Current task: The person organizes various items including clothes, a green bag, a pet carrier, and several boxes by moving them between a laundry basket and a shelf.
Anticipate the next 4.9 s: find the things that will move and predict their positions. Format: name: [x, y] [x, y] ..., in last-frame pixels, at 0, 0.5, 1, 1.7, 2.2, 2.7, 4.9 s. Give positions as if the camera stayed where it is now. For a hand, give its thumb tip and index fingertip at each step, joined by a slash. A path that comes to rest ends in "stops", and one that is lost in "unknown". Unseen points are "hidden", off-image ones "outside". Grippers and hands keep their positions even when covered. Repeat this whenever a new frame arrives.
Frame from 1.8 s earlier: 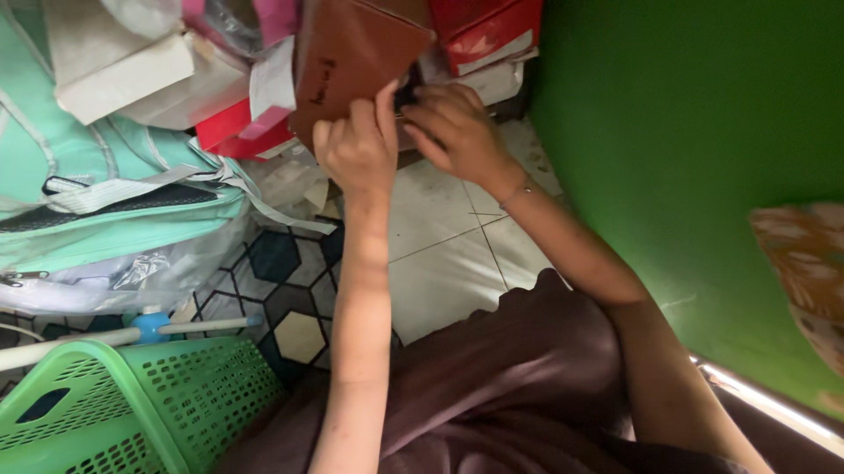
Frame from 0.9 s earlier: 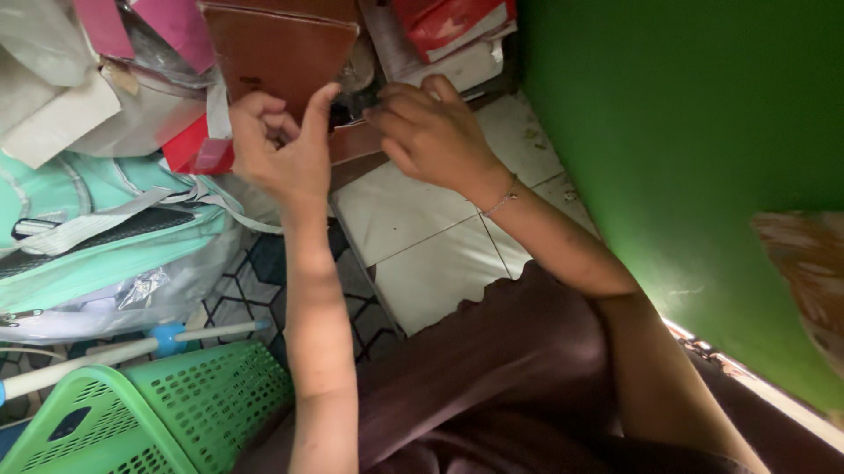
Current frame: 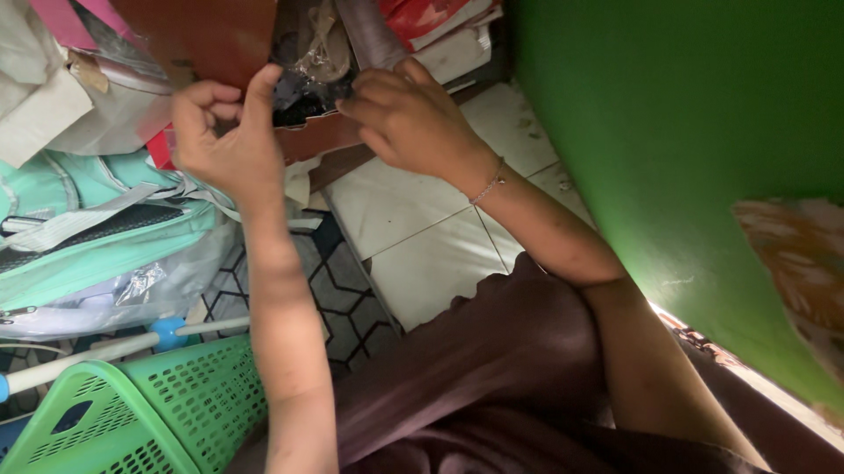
brown shoebox: [264, 63] [247, 61] [214, 74] [197, 54] [198, 65] [203, 67] [180, 110]
plastic-wrapped beige shoes: [314, 55] [308, 29] [312, 54] [327, 57] [336, 55] [312, 61] hidden
red shoebox: [433, 16] [433, 16] [433, 16] [433, 16] [433, 16] [433, 16] outside
right hand: [365, 130]/[346, 106] [313, 76]/[315, 50] [332, 82]/[335, 46] [357, 108]/[363, 107] [384, 72]/[385, 55] [304, 132]/[311, 94] outside

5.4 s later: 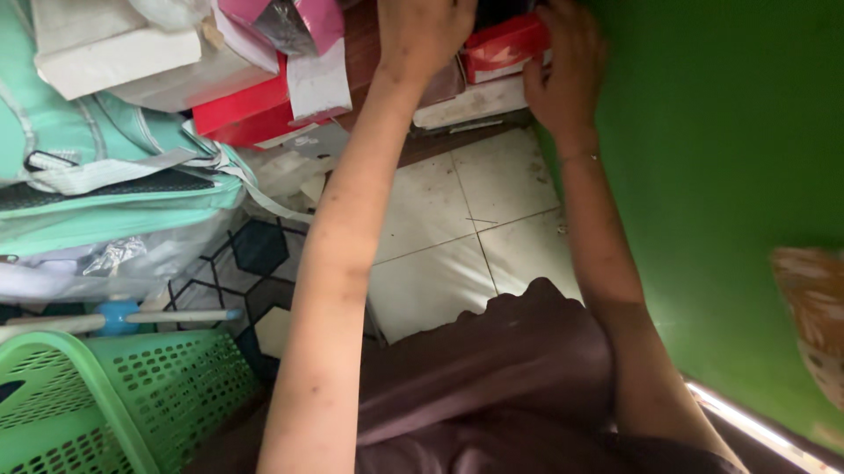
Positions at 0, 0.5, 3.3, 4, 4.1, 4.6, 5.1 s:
white shoebox: [475, 103] [475, 103] [475, 103] [505, 98] [507, 99] [500, 104] [499, 104]
right hand: [537, 58]/[543, 8] [526, 80]/[566, 22] unknown

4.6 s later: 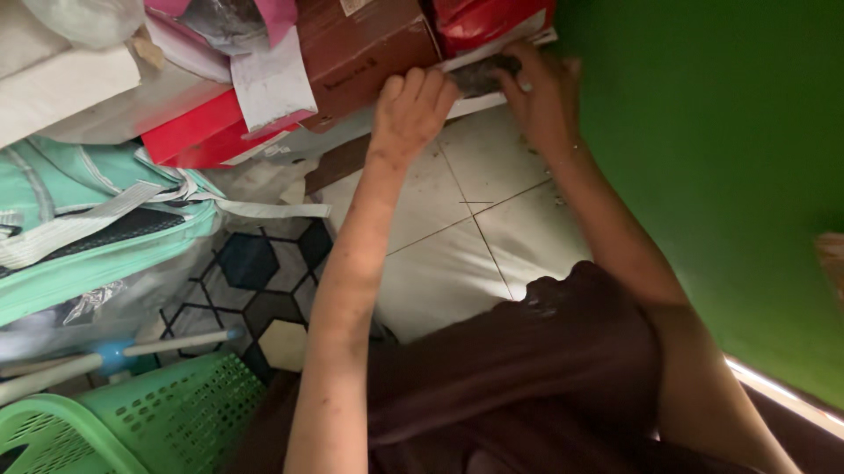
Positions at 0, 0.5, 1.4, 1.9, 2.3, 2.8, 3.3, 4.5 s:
left hand: [445, 92]/[448, 82] [443, 89]/[443, 84] [440, 84]/[445, 79] [449, 80]/[453, 69] [448, 55]/[454, 44] [441, 46]/[444, 47] [445, 41]/[431, 54] [438, 59]/[432, 55]
right hand: [497, 73]/[504, 50] [486, 98]/[493, 85] [483, 98]/[498, 98] [494, 81]/[515, 66] [501, 110]/[509, 93] [505, 110]/[514, 64] [494, 95]/[510, 83] [486, 120]/[499, 92]

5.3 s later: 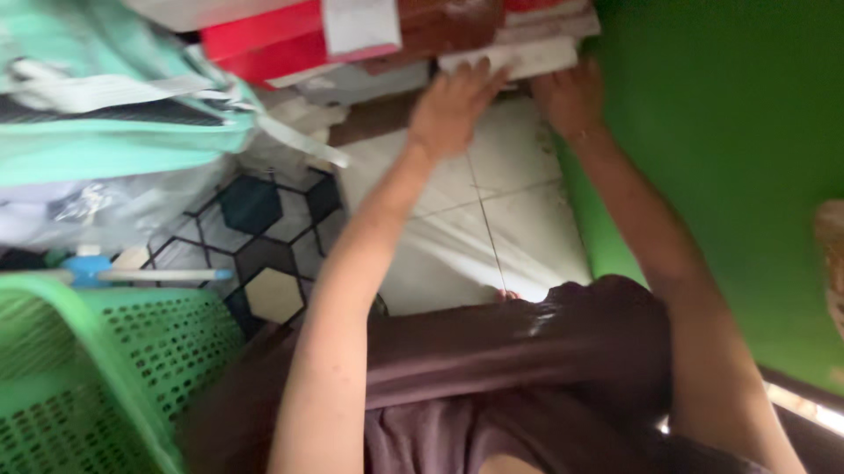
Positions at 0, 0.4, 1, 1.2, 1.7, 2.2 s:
left hand: [470, 127]/[500, 65] [407, 171]/[423, 152] [364, 140]/[361, 139] [359, 152]/[363, 143] [307, 182]/[312, 153] outside
right hand: [538, 80]/[543, 75] [459, 135]/[458, 131] [368, 151]/[373, 140] [407, 134]/[413, 128] [340, 164]/[330, 159] [57, 408]/[115, 385]

